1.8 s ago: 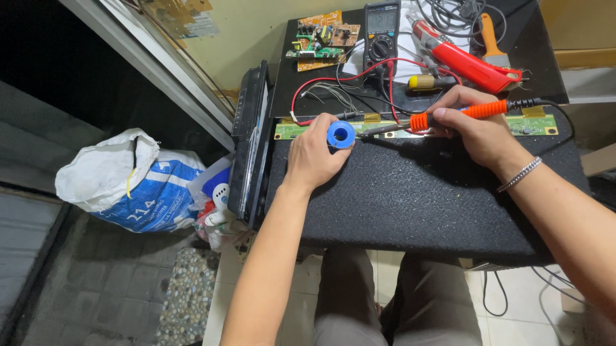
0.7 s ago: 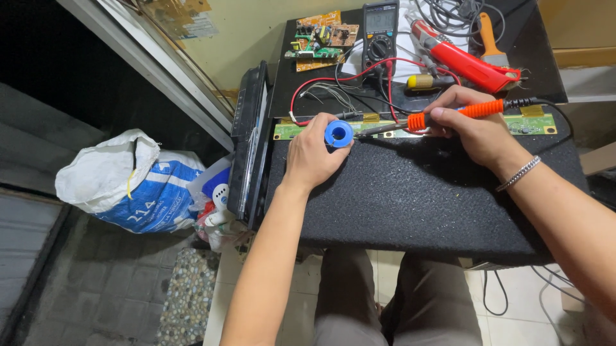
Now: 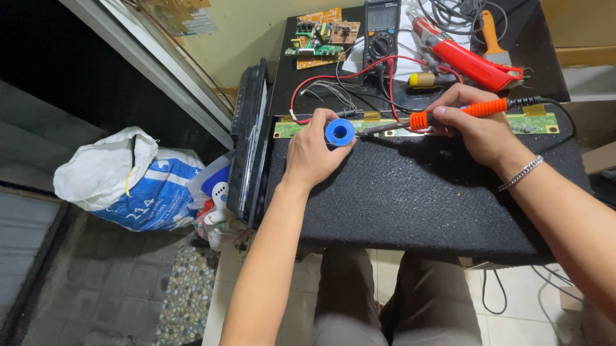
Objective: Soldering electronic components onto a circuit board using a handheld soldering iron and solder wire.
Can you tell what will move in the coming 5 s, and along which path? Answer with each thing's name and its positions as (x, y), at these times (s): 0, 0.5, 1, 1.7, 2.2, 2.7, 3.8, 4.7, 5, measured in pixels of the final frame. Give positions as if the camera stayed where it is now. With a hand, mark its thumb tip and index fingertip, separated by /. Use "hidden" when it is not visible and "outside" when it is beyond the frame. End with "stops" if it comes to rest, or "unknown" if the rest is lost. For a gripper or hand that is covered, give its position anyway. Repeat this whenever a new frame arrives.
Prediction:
blue solder wire spool: (340, 134) (332, 127) (337, 128) (340, 128) (323, 125) stops
left hand: (354, 142)/(334, 123) (346, 133)/(332, 119) (349, 138)/(332, 117) (351, 137)/(337, 118) (335, 129)/(317, 116) (337, 131)/(320, 122) stops
right hand: (434, 110)/(435, 114) (434, 108)/(437, 113) (435, 108)/(436, 113) (434, 110)/(437, 114) (437, 110)/(438, 113) (438, 109)/(440, 112) (440, 108)/(441, 113) (441, 105)/(443, 112) (446, 103)/(450, 109)

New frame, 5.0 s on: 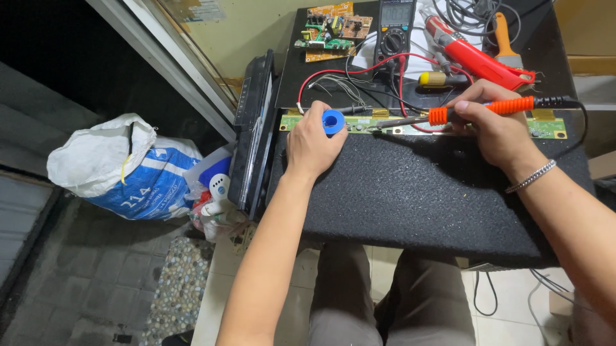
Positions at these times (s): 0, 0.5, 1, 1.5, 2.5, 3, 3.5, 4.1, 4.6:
orange-handled soldering iron: (467, 111) (462, 112) (469, 109) outside (576, 66) (469, 110) (461, 121) (459, 133) (457, 134)
right hand: (457, 104)/(460, 110) (451, 105)/(454, 111) (460, 102)/(458, 109) outside (583, 53)/(573, 61) (460, 102)/(454, 106) (448, 112)/(450, 120) (445, 125)/(447, 129) (442, 126)/(445, 130)

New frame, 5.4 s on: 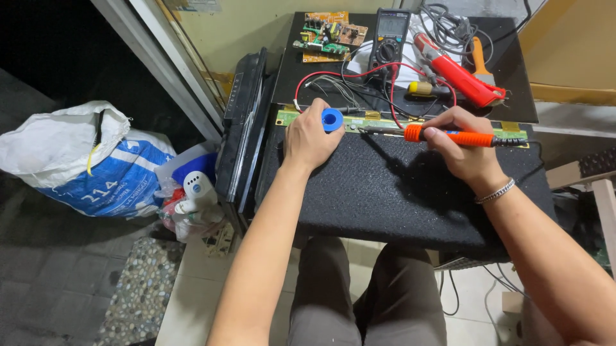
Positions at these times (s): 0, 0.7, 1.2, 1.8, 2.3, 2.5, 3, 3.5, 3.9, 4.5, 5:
orange-handled soldering iron: (441, 136) (440, 137) (443, 135) (440, 137) (441, 135) (442, 132) (442, 135) (443, 135) (444, 128) (446, 120) (444, 114)
right hand: (428, 127)/(425, 120) (427, 129)/(424, 122) (430, 129)/(427, 122) (428, 129)/(425, 121) (428, 129)/(426, 123) (429, 127)/(427, 119) (429, 128)/(426, 122) (430, 128)/(428, 122) (433, 122)/(430, 120) (435, 111)/(431, 112) (435, 104)/(434, 111)

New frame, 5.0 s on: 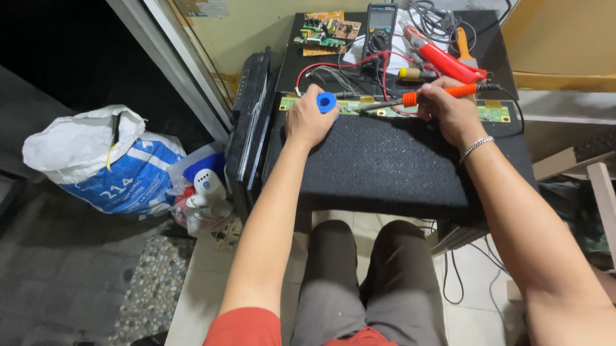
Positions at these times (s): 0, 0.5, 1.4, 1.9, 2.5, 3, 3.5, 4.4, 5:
orange-handled soldering iron: (431, 95) (430, 94) (419, 95) (417, 96) (415, 96) (431, 93) (431, 94) (428, 94) (536, 66)
left hand: (336, 109)/(322, 99) (339, 105)/(324, 102) (323, 186)/(332, 183) (289, 263)/(285, 248) (319, 181)/(330, 168) (331, 85)/(323, 97) (322, 80)/(316, 105) (329, 89)/(322, 102) (325, 86)/(325, 101)
right hand: (422, 86)/(422, 93) (421, 84)/(424, 94) (425, 90)/(434, 96) unknown

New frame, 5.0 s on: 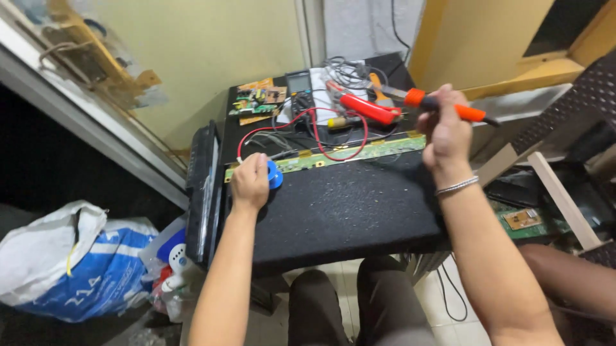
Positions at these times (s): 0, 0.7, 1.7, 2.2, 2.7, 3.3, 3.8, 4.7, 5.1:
orange-handled soldering iron: (433, 103) (473, 164) (420, 167) (429, 161) (414, 164) (409, 166) (401, 170) hidden hidden
right hand: (447, 88)/(437, 97) (492, 163)/(481, 166) (430, 163)/(423, 167) (439, 157)/(429, 162) (422, 158)/(421, 170) (423, 160)/(414, 170) (416, 165)/(403, 179) (411, 90)/(407, 81) (369, 112)/(373, 102)

